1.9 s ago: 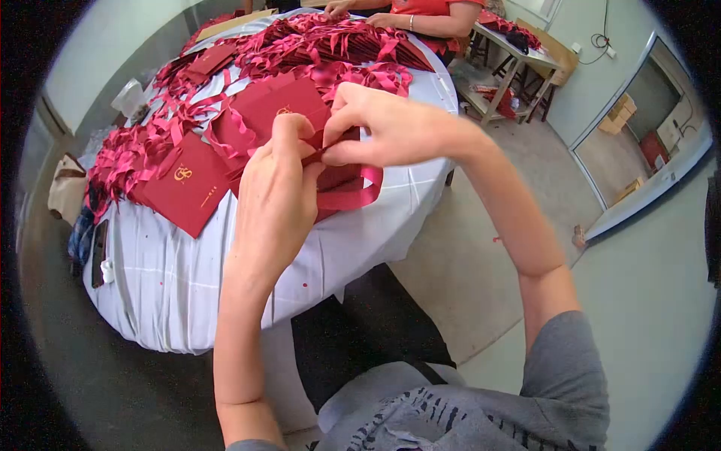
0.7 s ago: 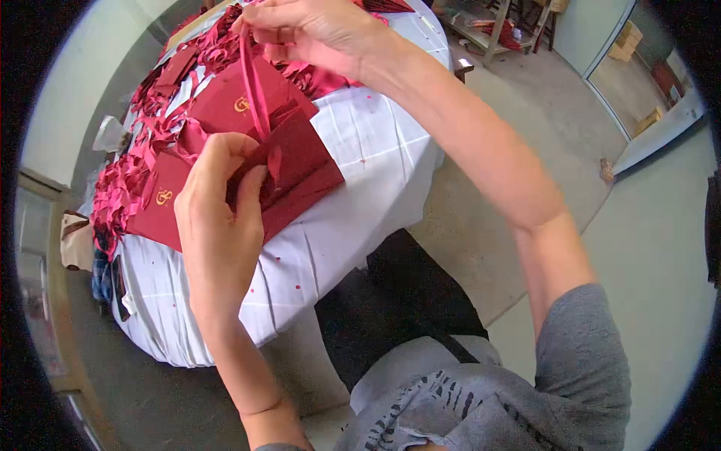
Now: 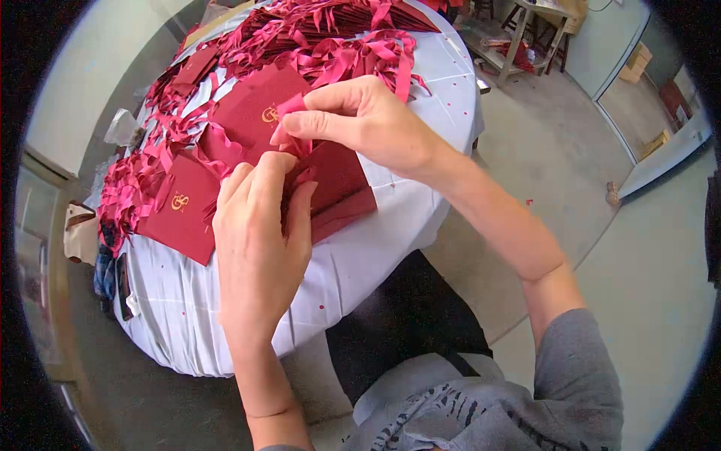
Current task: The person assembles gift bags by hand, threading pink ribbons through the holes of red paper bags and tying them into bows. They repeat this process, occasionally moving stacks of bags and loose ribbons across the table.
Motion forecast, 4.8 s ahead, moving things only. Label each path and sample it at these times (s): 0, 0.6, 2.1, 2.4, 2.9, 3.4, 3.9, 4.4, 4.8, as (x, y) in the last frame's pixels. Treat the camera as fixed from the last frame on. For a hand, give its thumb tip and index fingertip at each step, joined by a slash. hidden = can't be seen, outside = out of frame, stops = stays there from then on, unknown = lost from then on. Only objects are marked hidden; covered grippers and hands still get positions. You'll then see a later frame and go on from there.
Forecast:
red paper gift bag with gold logo: (332, 192) (334, 196) (318, 254) (329, 252) (357, 265) (357, 261) (354, 268) (342, 287) (224, 276)
pink satin ribbon: (293, 110) (301, 112) (307, 144) (321, 151) (338, 170) (333, 163) (315, 186) (315, 186) (228, 176)
left hand: (310, 185)/(292, 163) (299, 188)/(290, 178) (247, 182)/(242, 182) (250, 177)/(236, 175) (365, 277)/(337, 220) (368, 278)/(336, 221) (370, 289)/(338, 230) (345, 341)/(324, 287) (231, 331)/(231, 294)
right hand: (286, 130)/(274, 139) (287, 150)/(281, 153) (293, 161)/(300, 170) (313, 162)/(319, 172) (333, 160)/(334, 156) (325, 162)/(340, 157) (376, 170)/(386, 116) unknown

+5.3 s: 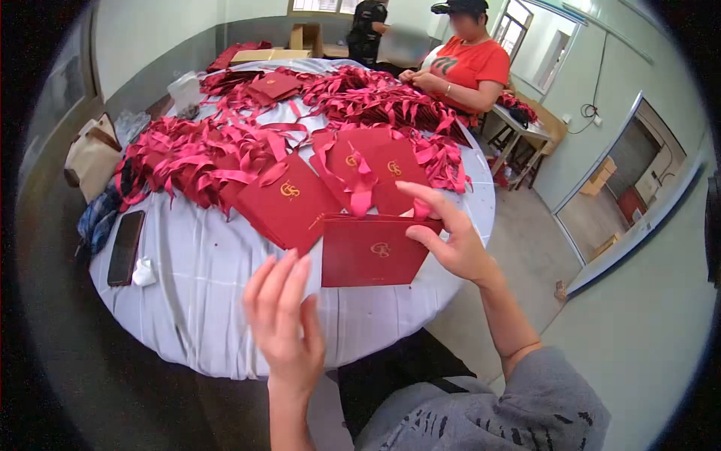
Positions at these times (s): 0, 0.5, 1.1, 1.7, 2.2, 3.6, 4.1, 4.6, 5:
red paper gift bag with gold logo: (374, 250) (395, 246) (433, 223) (418, 250) (432, 255) (430, 257) (431, 257) (437, 233) (440, 236)
pink satin ribbon: (363, 197) (409, 206) (423, 191) (391, 189) (423, 211) hidden (418, 209) (425, 177) hidden
pink satin ribbon: (338, 163) (338, 163) (338, 163) (338, 163) (338, 163) (336, 171) (417, 154) (515, 210) (460, 215)
left hand: (301, 295)/(301, 261) (367, 243)/(369, 225) (409, 222)/(416, 207) (386, 234)/(375, 231) (409, 237)/(403, 239) (403, 238)/(399, 238) (403, 242)/(396, 237) (404, 219)/(402, 204) (410, 216)/(412, 199)
right hand: (412, 236)/(404, 190) (413, 230)/(395, 217) (437, 219)/(435, 209) (450, 153)/(443, 151) (396, 164)/(392, 151) (348, 172)/(354, 166) (452, 130)/(445, 123) (513, 166)/(507, 169) (447, 216)/(450, 213)

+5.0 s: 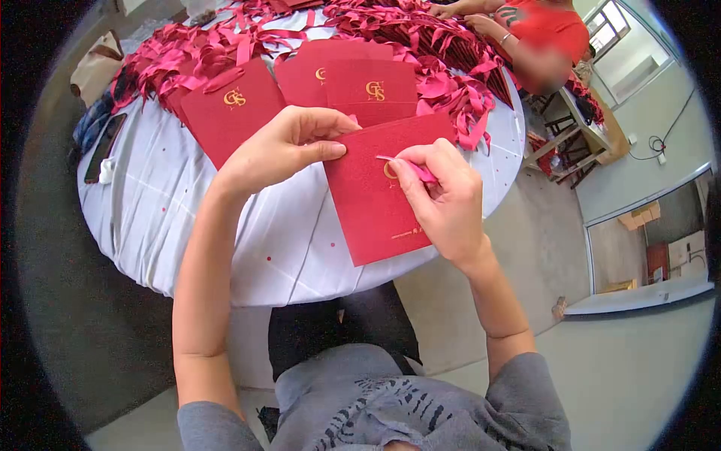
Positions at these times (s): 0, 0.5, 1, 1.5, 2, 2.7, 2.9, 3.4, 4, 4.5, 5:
red paper gift bag with gold logo: (385, 194) (378, 194) (384, 201) (386, 193) (400, 204) (419, 203) (428, 203) (428, 206) (439, 199) (402, 218) (429, 179)
pink satin ribbon: hidden hidden hidden (361, 103) (393, 116) (399, 124) (397, 122) (401, 121) (407, 133) (449, 138) (485, 144)
pink satin ribbon: (419, 171) (398, 167) (397, 173) (426, 171) (434, 180) (433, 218) (437, 220) (429, 225) (400, 222) (419, 195) (419, 195)
left hand: (344, 152)/(361, 130) (339, 153)/(356, 131) (356, 166)/(363, 135) (370, 161)/(382, 131) (389, 169)/(409, 148) (378, 174)/(396, 136) (378, 171)/(391, 133) (386, 172)/(397, 151) (390, 180)/(417, 159) (375, 176)/(414, 114) (372, 179)/(415, 114)
right hand: (398, 167)/(406, 164) (378, 159)/(386, 157) (381, 162)/(395, 165) (398, 159)/(411, 162) (408, 168)/(421, 167) (405, 153)/(412, 154) (403, 153)/(414, 155) (395, 154)/(398, 154) (371, 76)/(371, 83) (425, 161)/(440, 171) (429, 200)/(411, 196)

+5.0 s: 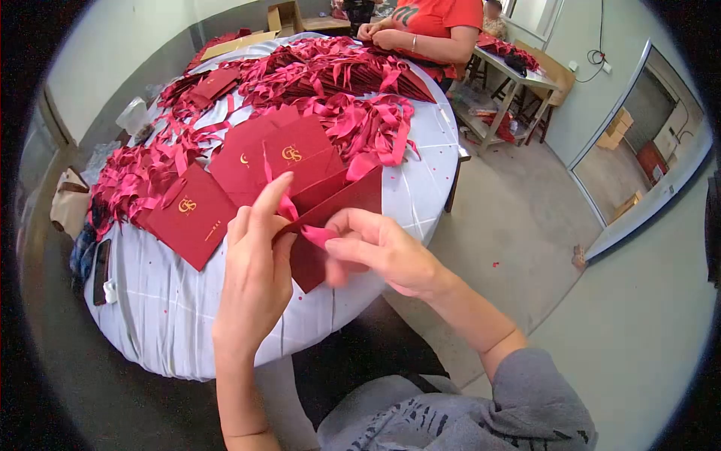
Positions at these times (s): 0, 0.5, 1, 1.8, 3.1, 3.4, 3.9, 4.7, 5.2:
red paper gift bag with gold logo: (324, 220) (334, 236) (336, 241) (320, 235) (362, 216) (351, 227) (338, 242) (365, 241) (375, 243)
pink satin ribbon: (360, 167) hidden hidden (363, 170) (366, 163) (368, 161) (355, 166) (373, 175) (386, 182)
pink satin ribbon: (318, 237) (337, 276) (338, 276) (336, 268) (430, 242) (373, 254) (346, 259) (365, 273) (375, 254)
left hand: (284, 238)/(284, 177) (303, 243)/(309, 219) (302, 254)/(313, 221) (301, 243)/(303, 225) (340, 203)/(340, 188) (330, 193)/(337, 177) (330, 209)/(341, 192) (353, 219)/(359, 201) (365, 222)/(373, 201)
right hand: (330, 237)/(322, 238) (324, 183)/(324, 169) (265, 193)/(269, 181) (331, 214)/(340, 223) (525, 241)/(473, 241) (419, 210)/(388, 226) (370, 212)/(367, 239) (372, 214)/(371, 244) (376, 212)/(377, 233)

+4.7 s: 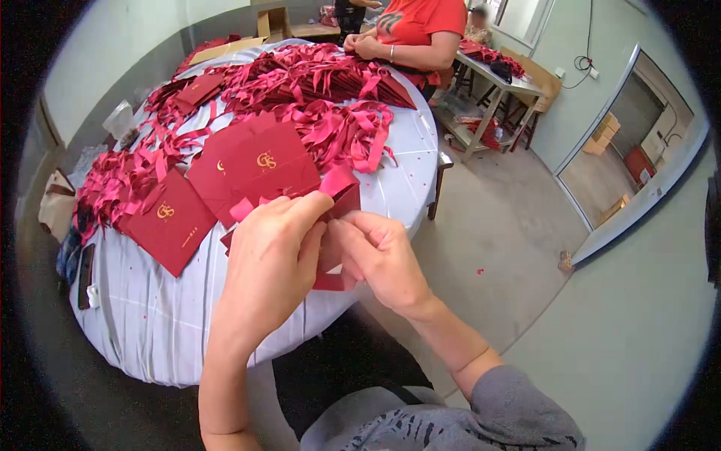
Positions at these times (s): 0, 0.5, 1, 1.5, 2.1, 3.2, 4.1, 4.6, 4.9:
red paper gift bag with gold logo: (329, 248) (339, 250) (340, 246) (345, 252) (343, 249) (349, 236) (353, 250) (362, 246) (364, 248)
pink satin ribbon: (337, 180) (350, 188) (344, 189) (257, 211) (261, 206) (262, 208) (274, 208) (273, 212) (281, 216)
pink satin ribbon: (330, 281) (342, 261) (347, 261) (362, 253) (343, 225) (355, 238) (347, 233) (350, 247) (331, 201)
left hand: (316, 226)/(322, 207) (329, 229)/(337, 207) (326, 226)/(322, 213) (329, 231)/(323, 221) (327, 223)/(321, 211) (330, 227)/(325, 216) (331, 229)/(329, 220) (333, 231)/(323, 229) (343, 240)/(339, 236)
right hand: (336, 221)/(337, 251) (342, 218)/(344, 240) (347, 221)/(357, 203) (335, 205)/(347, 202) (324, 193)/(327, 197) (335, 207)/(347, 204) (327, 208)/(328, 205) (337, 221)/(336, 215) (318, 187)/(322, 183)

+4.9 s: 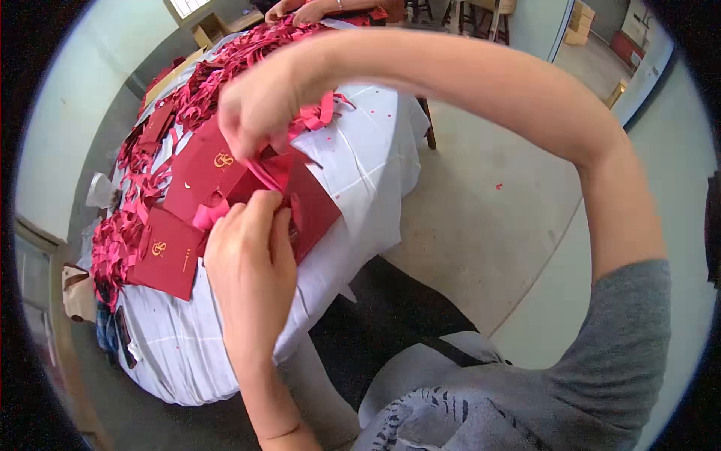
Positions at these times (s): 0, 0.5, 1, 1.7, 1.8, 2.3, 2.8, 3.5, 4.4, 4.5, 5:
red paper gift bag with gold logo: (306, 211) (307, 202) (301, 202) (300, 208) (301, 207) (301, 205) (286, 207) (257, 258) (282, 256) stops
pink satin ribbon: (208, 215) (207, 214) (204, 215) (201, 219) (201, 220) (202, 223) (199, 219) (204, 237) (209, 234) stops
pink satin ribbon: (266, 176) (265, 141) (269, 138) (282, 140) (275, 134) (271, 115) (268, 130) (236, 220) (259, 215) stops
left hand: (281, 211)/(275, 209) (313, 221)/(272, 204) (277, 208)/(268, 204) (277, 211)/(262, 162) (278, 210)/(263, 160) (282, 211)/(264, 164) (271, 207)/(254, 169) (185, 233)/(211, 235) (188, 221)/(195, 218) stops
right hand: (243, 169)/(253, 161) (243, 94)/(256, 98) (303, 130)/(313, 144) (293, 131)/(266, 135) (274, 121)/(246, 125) (263, 71)/(251, 86) (264, 154)/(245, 166) (219, 174)/(224, 193) (244, 192)/(260, 197) stops

